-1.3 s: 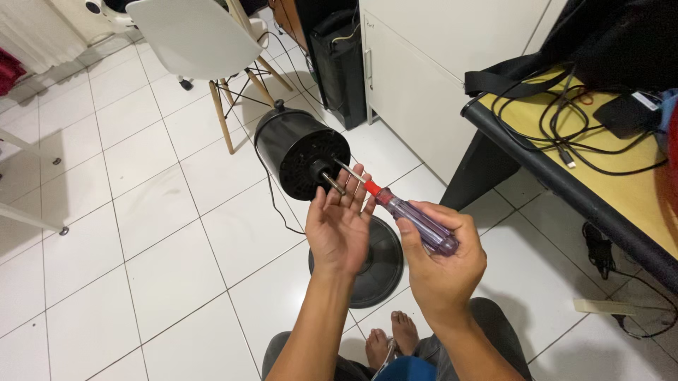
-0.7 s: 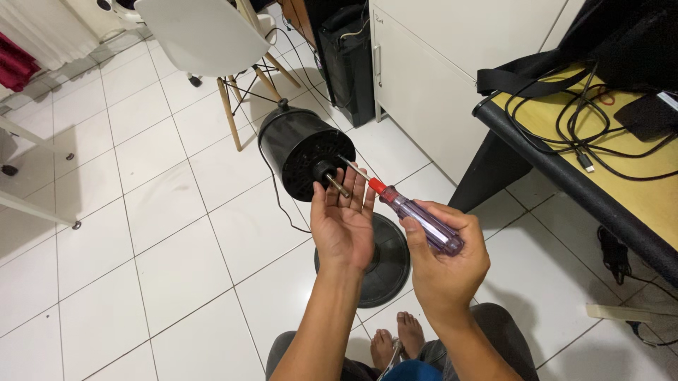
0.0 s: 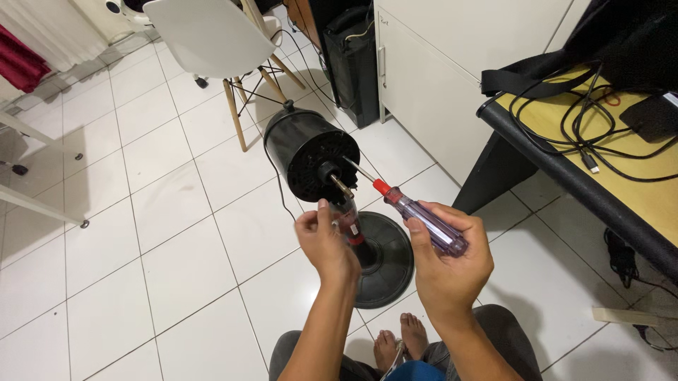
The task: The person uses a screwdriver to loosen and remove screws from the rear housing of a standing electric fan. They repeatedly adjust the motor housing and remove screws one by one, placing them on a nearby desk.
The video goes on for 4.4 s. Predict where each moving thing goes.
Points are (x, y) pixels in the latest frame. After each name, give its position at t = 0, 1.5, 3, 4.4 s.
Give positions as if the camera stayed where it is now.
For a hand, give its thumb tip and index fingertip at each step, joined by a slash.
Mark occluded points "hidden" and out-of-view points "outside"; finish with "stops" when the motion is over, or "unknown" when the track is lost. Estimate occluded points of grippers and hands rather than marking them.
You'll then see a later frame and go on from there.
screwdriver with purple and red handle: (408, 207) (388, 209) (395, 207) (394, 205)
left hand: (322, 202)/(319, 209) (312, 183)/(300, 137) stops
right hand: (413, 221)/(433, 213) (387, 230)/(407, 213) (402, 234)/(419, 215) (400, 220)/(422, 232)

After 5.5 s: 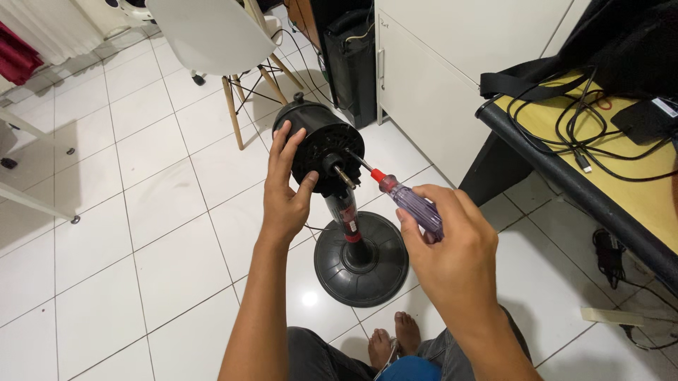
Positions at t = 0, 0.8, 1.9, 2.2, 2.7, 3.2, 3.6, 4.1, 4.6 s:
screwdriver with purple and red handle: (398, 193) (398, 191) (395, 189) (398, 188) (386, 194) (389, 185) (381, 193) (390, 188) (388, 184)
right hand: (401, 212)/(417, 193) (418, 200)/(433, 218) (409, 198)/(423, 205) (406, 205)/(420, 186) (371, 219)/(414, 192) (398, 203)/(410, 182) (381, 225)/(388, 212) (395, 209)/(412, 175) (397, 193)/(413, 185)

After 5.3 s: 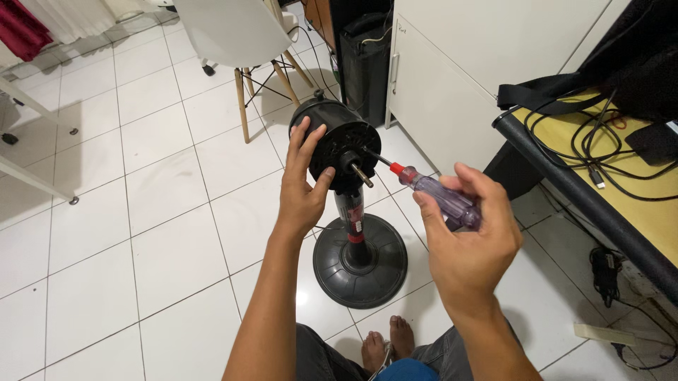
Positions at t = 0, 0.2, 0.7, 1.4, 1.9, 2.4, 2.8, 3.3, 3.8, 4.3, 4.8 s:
screwdriver with purple and red handle: (420, 183) (418, 188) (417, 177) (415, 189) (410, 198) (417, 192) (413, 197) (417, 201) (415, 198) stops
left hand: (333, 173)/(325, 128) (332, 172)/(324, 128) (332, 173)/(323, 128) (332, 172)/(324, 127) (331, 169)/(313, 119) (374, 196)/(377, 177) (374, 169)/(367, 153) (377, 174)/(366, 158) stops
right hand: (420, 197)/(458, 168) (415, 202)/(450, 168) (437, 183)/(454, 169) (419, 210)/(426, 198) (419, 224)/(433, 187) (420, 214)/(427, 187) (418, 218)/(431, 197) (425, 221)/(436, 204) (424, 219)/(435, 200) (421, 210)/(433, 188) (422, 221)/(437, 206)

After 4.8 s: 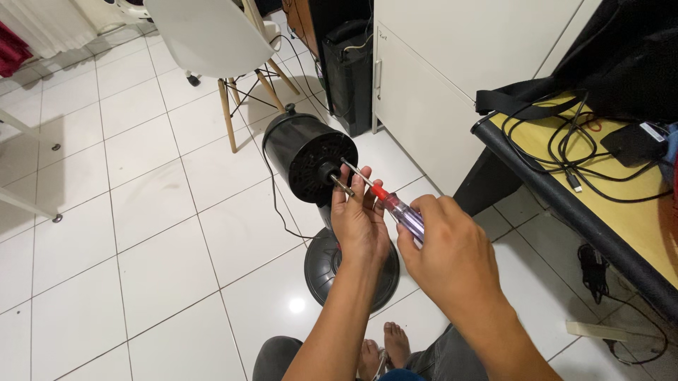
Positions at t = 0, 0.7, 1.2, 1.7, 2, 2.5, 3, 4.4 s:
screwdriver with purple and red handle: (393, 204) (396, 210) (398, 215) (406, 223) (426, 235) (572, 293) outside outside
small metal screw: (342, 160) (343, 159) (343, 161) (351, 168) (372, 174) (497, 185) outside outside
left hand: (356, 179)/(347, 169) (358, 183)/(348, 169) (357, 181)/(349, 168) (357, 181)/(350, 168) (377, 183)/(372, 169) (491, 189)/(498, 181) outside outside
right hand: (401, 229)/(416, 214) (404, 234)/(417, 217) (406, 238)/(419, 223) (412, 247)/(427, 230) (433, 262)/(450, 245) (576, 335)/(611, 322) outside outside

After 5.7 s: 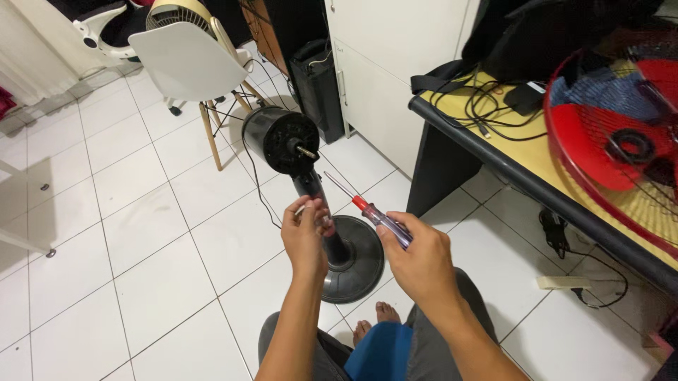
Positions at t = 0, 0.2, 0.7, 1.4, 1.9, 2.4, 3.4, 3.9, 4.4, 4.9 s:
screwdriver with purple and red handle: (370, 211) (344, 200) (332, 192) (328, 188) (323, 189) (319, 181) (321, 181) (316, 179) (321, 180) (308, 181)
left hand: (309, 203)/(308, 198) (297, 184)/(261, 178) (302, 173)/(242, 156) (303, 173)/(249, 149) (307, 171)/(243, 146) stops
right hand: (381, 226)/(388, 216) (354, 212)/(359, 202) (340, 202)/(345, 196) (332, 198)/(343, 187) (328, 207)/(334, 183) (325, 202)/(329, 179) (328, 192)/(340, 196) (318, 183)/(335, 170) (325, 192)/(349, 200) (314, 198)/(324, 192)

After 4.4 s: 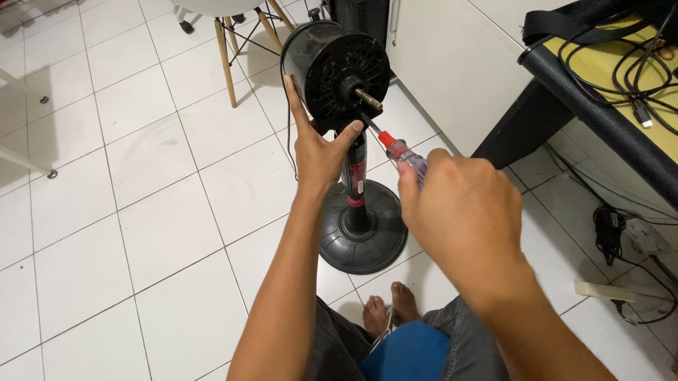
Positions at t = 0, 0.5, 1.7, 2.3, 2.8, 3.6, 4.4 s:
right hand: (403, 168)/(433, 183) (395, 178)/(411, 171) (410, 163)/(437, 189) (400, 179)/(403, 177) (424, 160)/(445, 191) (404, 172)/(441, 189) (405, 174)/(437, 178)

